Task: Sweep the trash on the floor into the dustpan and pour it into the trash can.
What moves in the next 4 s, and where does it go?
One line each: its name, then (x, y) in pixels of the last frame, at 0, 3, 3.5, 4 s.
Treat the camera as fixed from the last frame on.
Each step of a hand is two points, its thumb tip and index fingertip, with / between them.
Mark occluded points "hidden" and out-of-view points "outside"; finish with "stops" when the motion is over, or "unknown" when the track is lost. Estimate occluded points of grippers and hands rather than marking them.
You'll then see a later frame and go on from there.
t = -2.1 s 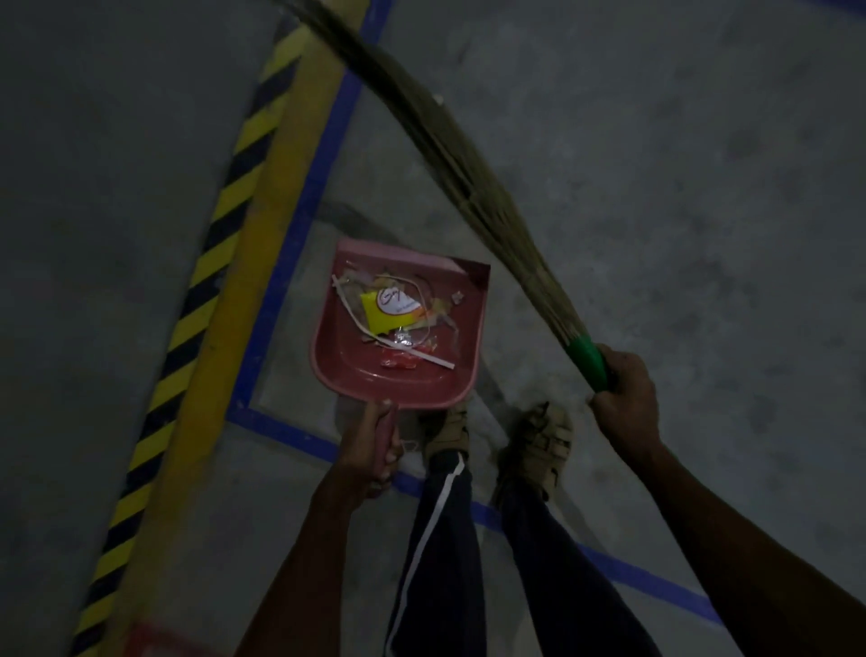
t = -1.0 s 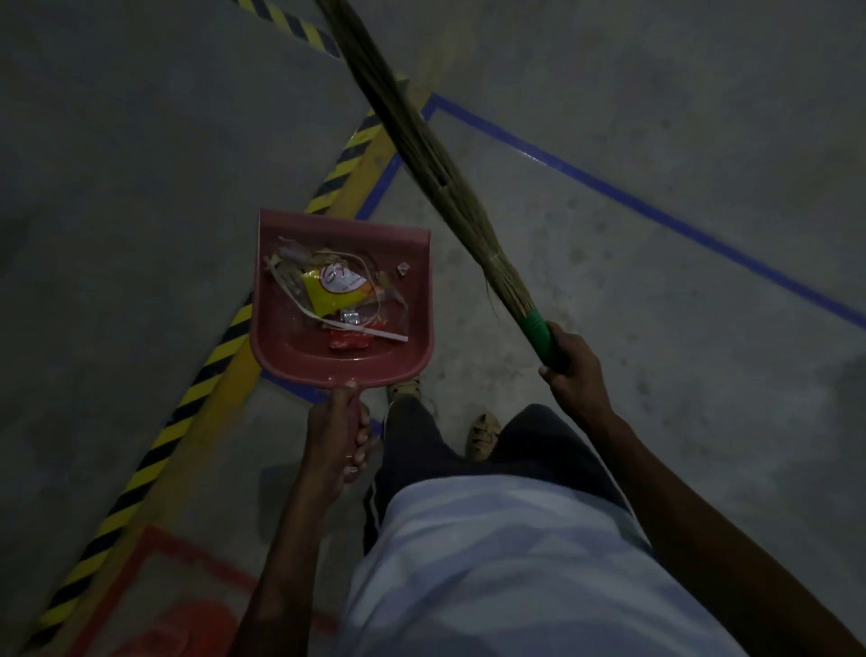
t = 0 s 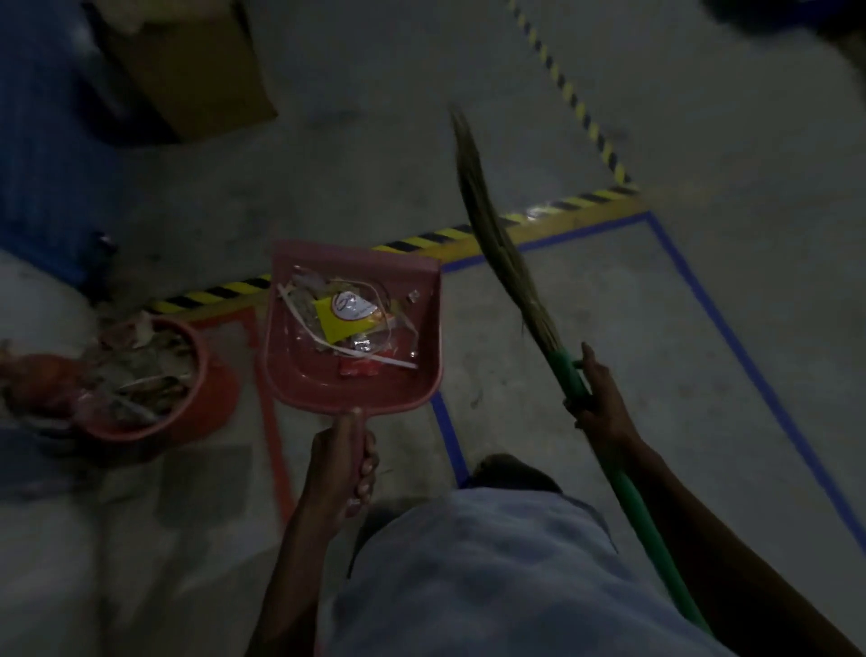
red plastic dustpan: (353, 333) hidden hidden outside
grass broom with green handle: (548, 341) hidden hidden (91, 216)
pile of wrappers and plastic scraps: (349, 320) hidden (141, 355) (141, 355)

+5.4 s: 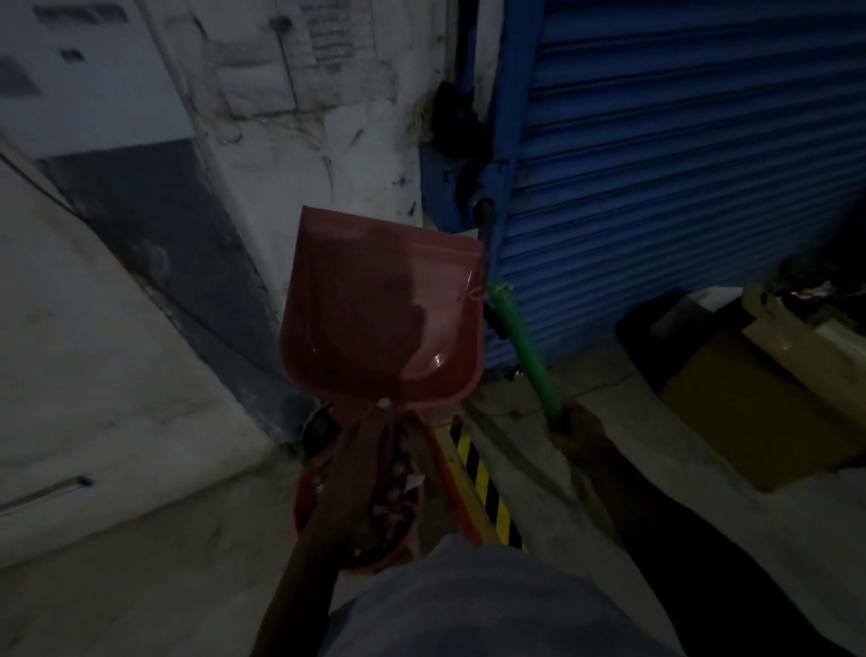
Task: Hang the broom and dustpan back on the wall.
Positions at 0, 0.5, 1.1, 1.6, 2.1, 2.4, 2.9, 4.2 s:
red plastic dustpan: (384, 316) (337, 270) (383, 249) (404, 228) (401, 270) (394, 276) (411, 331) (375, 357)
grass broom with green handle: (560, 427) (508, 368) (496, 320) (498, 293) (473, 315) (466, 319) (466, 325) (405, 325)
left hand: (380, 395)/(402, 407) (353, 340)/(386, 368) (441, 294)/(442, 315) (420, 243)/(451, 259) (383, 256)/(425, 290) (381, 289)/(389, 284) (377, 219)/(380, 220) (341, 213)/(347, 202)
right hand: (561, 409)/(554, 402) (494, 366)/(492, 360) (472, 293)/(475, 283) (456, 266)/(453, 235) (431, 275)/(435, 252) (425, 285)/(430, 265) (416, 291)/(419, 278) (362, 267)/(358, 264)

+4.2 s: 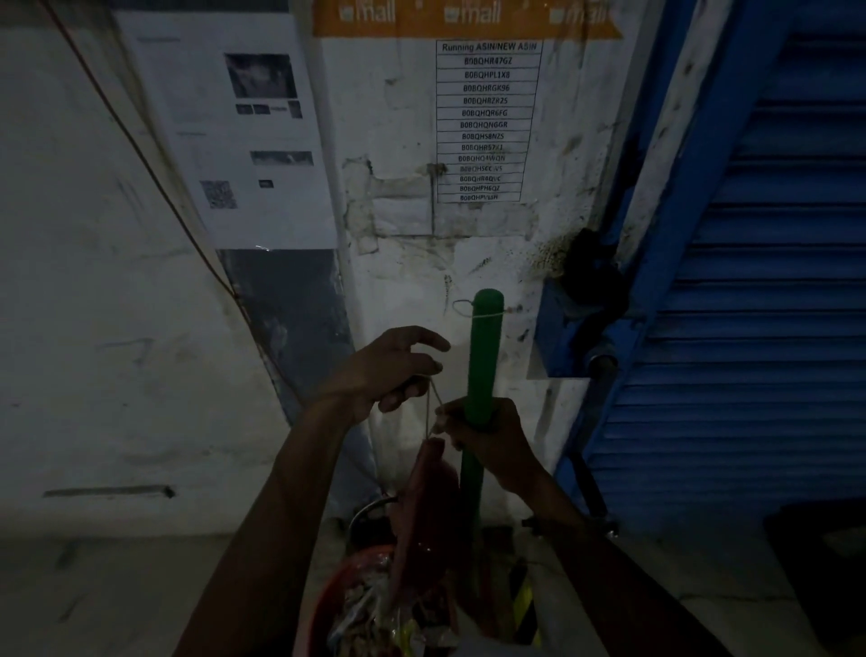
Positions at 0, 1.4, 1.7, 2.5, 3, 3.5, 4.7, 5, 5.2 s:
red plastic dustpan: (425, 535) (502, 276) (563, 144) outside outside outside outside stops
grass broom with green handle: (471, 501) (594, 250) (611, 134) outside outside outside (492, 10) outside outside
left hand: (435, 361)/(445, 349) outside/(510, 5) outside outside outside outside outside outside outside
right hand: (443, 417)/(440, 412) (582, 3)/(591, 15) outside outside outside outside outside outside outside

